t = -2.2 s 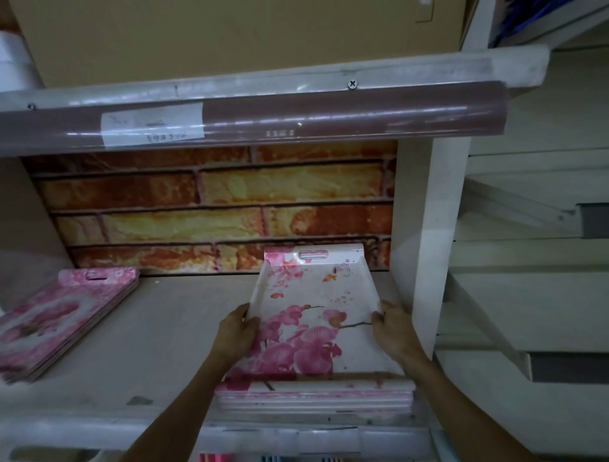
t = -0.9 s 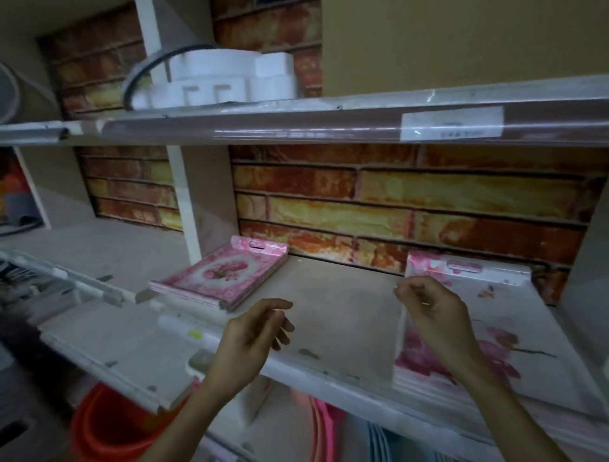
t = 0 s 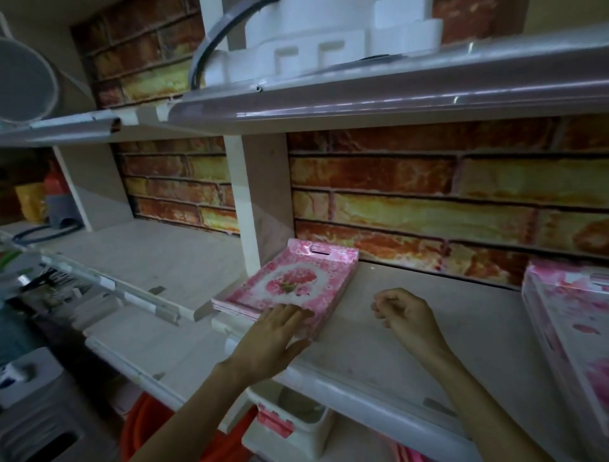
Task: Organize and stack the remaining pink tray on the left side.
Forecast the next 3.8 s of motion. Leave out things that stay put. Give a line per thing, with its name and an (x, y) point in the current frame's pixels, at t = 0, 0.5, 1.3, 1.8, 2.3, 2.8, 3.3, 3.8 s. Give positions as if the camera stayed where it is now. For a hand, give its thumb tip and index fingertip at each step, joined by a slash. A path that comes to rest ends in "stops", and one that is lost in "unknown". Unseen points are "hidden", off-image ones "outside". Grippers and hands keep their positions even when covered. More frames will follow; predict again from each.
stack of pink trays with peony print: (290, 284) (291, 284) (300, 277) (357, 284) (458, 311) outside outside outside
left hand: (311, 341)/(311, 315) (304, 338)/(303, 330) (304, 306)/(312, 289) (291, 227)/(294, 227) (385, 248)/(393, 258) (535, 274)/(549, 292) (589, 273)/(576, 290) (607, 328)/(591, 348)
right hand: (379, 304)/(374, 301) (351, 296)/(347, 298) (324, 271)/(325, 280) (384, 260)/(384, 259) (537, 295)/(537, 290) outside outside outside

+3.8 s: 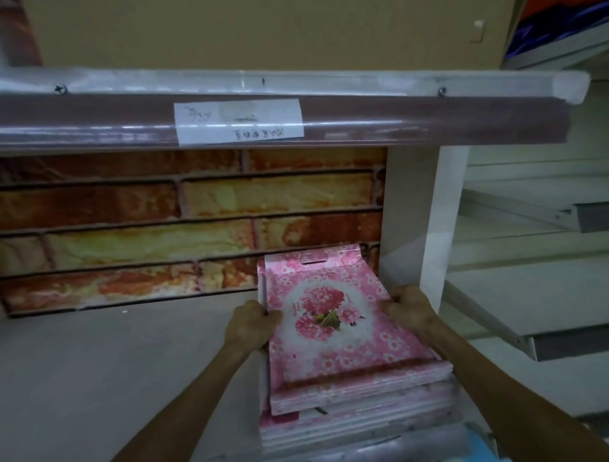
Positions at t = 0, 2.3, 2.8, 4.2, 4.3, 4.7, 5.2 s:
stack of white trays with pink orchid print: (352, 417) (342, 409) (200, 428) hidden hidden hidden outside
stack of pink trays with peony print: (331, 322) (326, 319) (299, 352) hidden hidden hidden outside
left hand: (278, 312)/(268, 334) (281, 300)/(289, 302) (228, 338)/(226, 323) unknown
right hand: (382, 304)/(385, 318) (371, 305)/(367, 309) (361, 310)/(339, 298) unknown

